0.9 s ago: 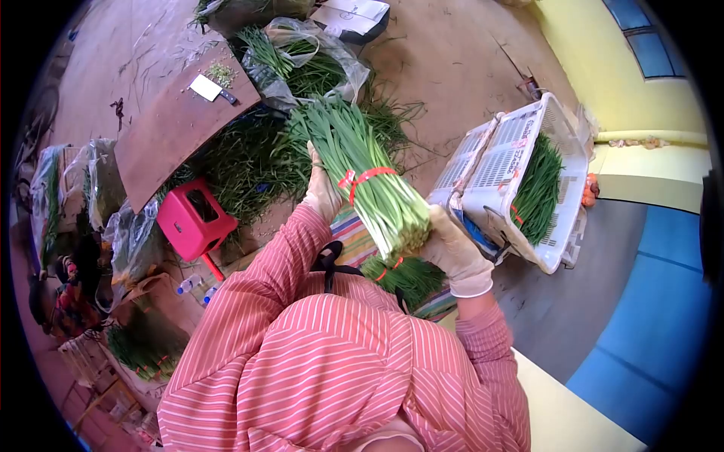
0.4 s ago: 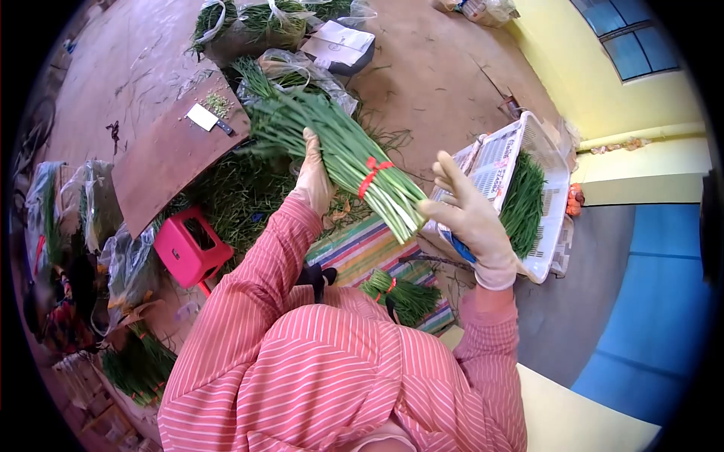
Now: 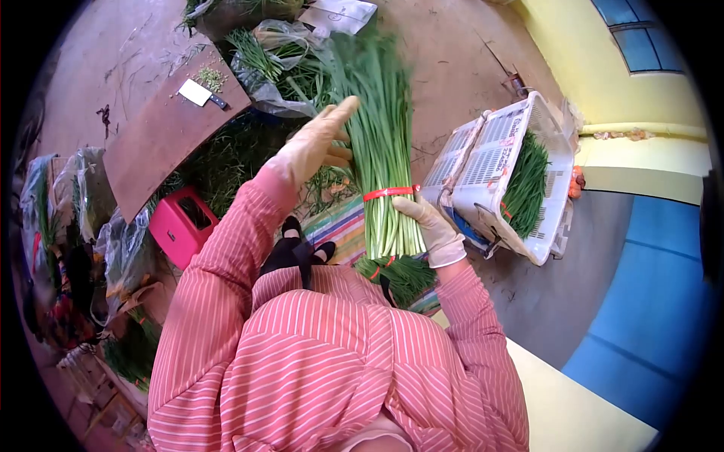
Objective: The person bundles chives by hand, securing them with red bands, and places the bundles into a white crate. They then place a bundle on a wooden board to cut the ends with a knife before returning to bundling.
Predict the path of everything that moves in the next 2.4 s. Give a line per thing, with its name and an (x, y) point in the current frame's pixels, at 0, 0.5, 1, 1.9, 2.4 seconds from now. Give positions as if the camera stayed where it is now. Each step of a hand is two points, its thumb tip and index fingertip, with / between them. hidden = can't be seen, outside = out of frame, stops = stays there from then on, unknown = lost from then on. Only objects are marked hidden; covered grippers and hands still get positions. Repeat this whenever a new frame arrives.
chive bundle with red band: (381, 153) (364, 181) (329, 146) (138, 153) (152, 132)
left hand: (349, 99)/(336, 114) (323, 154)/(367, 164) (295, 138)/(335, 139) (136, 173)/(153, 155) (182, 132)/(170, 122)
right hand: (399, 200)/(385, 186) (386, 222)/(366, 211) (347, 236)/(385, 186) (175, 129)/(162, 115) (216, 111)/(220, 95)

